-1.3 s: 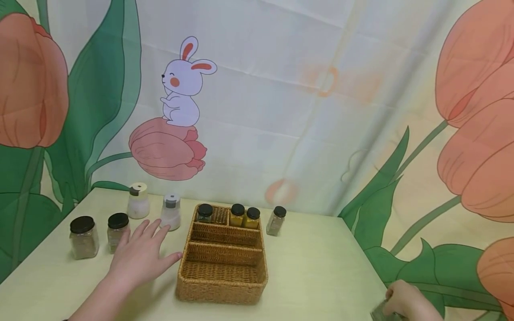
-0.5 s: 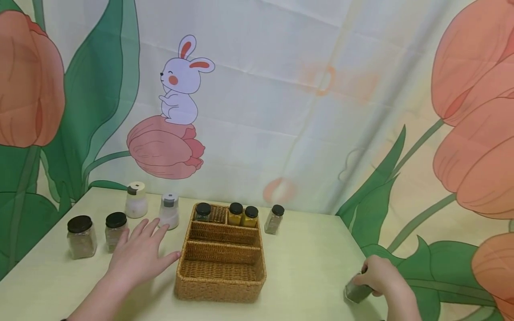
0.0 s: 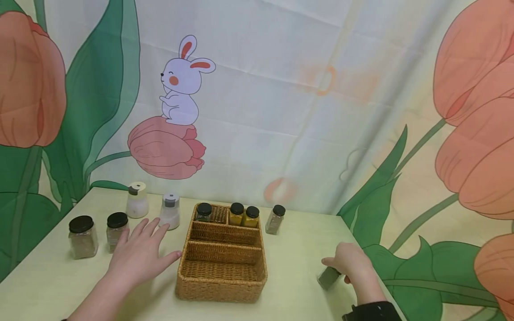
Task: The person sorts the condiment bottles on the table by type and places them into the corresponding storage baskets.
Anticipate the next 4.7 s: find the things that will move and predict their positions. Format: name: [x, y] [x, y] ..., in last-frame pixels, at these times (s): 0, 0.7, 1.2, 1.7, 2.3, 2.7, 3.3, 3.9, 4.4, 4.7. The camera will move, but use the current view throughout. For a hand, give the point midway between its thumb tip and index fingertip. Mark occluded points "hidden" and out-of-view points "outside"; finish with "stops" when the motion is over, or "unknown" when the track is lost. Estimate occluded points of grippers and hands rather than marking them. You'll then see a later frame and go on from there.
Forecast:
black-lidded jar of green herbs: [330, 276] [326, 273] [323, 269] [320, 271] [318, 264] [313, 248] [289, 218] [242, 203] [223, 206] [220, 210]
right hand: [327, 262] [322, 258] [320, 256] [317, 257] [315, 251] [311, 235] [287, 208] [243, 191] [222, 193] [219, 198]

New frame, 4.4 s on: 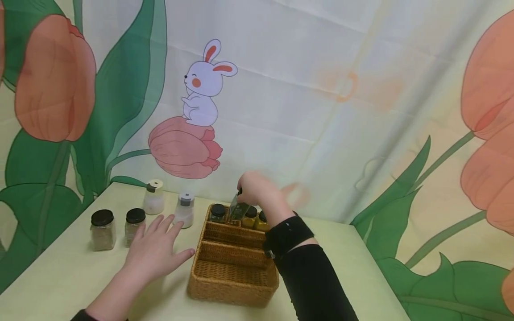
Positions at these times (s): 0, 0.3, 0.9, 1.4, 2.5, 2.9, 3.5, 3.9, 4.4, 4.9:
black-lidded jar of green herbs: [238, 208] [235, 211] [233, 218] hidden [233, 215] stops
right hand: [237, 195] [234, 200] [229, 211] [227, 213] [300, 209] [314, 231] unknown

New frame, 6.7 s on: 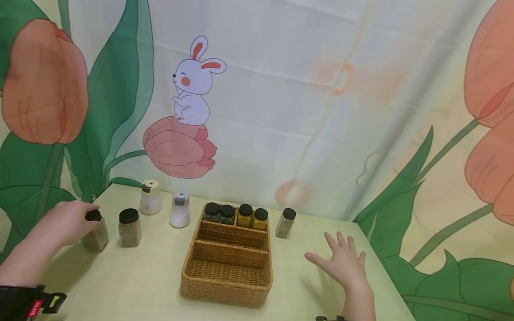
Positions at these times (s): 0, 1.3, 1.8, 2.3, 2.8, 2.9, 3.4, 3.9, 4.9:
black-lidded jar of brown spice: [95, 232] [173, 201] [207, 216] [220, 230] [223, 234] [223, 235] [226, 236] [224, 233] [223, 231]
left hand: [105, 213] [184, 188] [216, 204] [229, 216] [230, 221] [231, 220] [233, 225] [228, 218] [167, 195]

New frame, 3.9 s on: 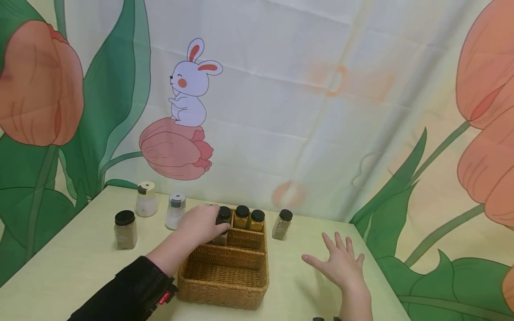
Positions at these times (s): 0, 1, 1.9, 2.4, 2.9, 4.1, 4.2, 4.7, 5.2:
black-lidded jar of brown spice: [125, 230] [125, 230] [129, 229] [128, 229] [127, 229] [157, 199] [162, 198] [183, 203] [196, 212]
left hand: [224, 219] [163, 196] [141, 217] [137, 213] [137, 214] [166, 184] [171, 184] [191, 190] [206, 197]

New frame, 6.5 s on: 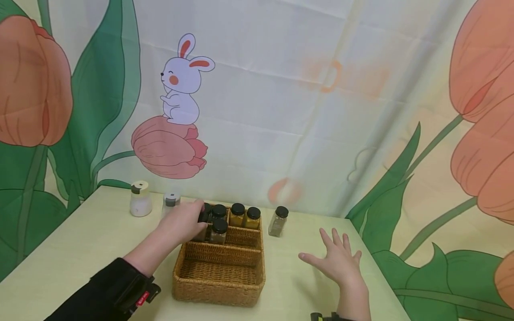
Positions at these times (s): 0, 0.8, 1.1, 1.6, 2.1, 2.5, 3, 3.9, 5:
left hand: [206, 217] [205, 225] [205, 226] [204, 222] [181, 204] [163, 210] [155, 212] [158, 216] [160, 217]

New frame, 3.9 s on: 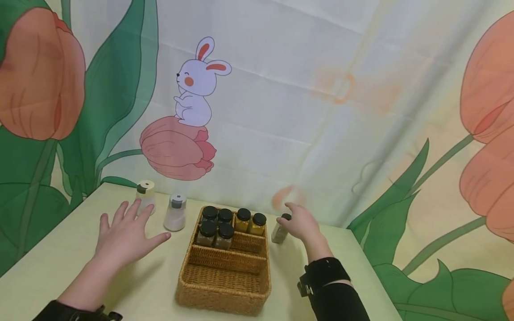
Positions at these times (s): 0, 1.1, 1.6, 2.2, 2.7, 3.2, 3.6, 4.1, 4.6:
black-lidded jar of tan spice: [281, 229] [281, 228] [282, 228] [286, 211] [273, 213] [255, 225] [245, 234] [242, 237] [240, 238]
right hand: [279, 209] [279, 213] [280, 212] [283, 198] [268, 197] [250, 208] [241, 218] [237, 223] [236, 225]

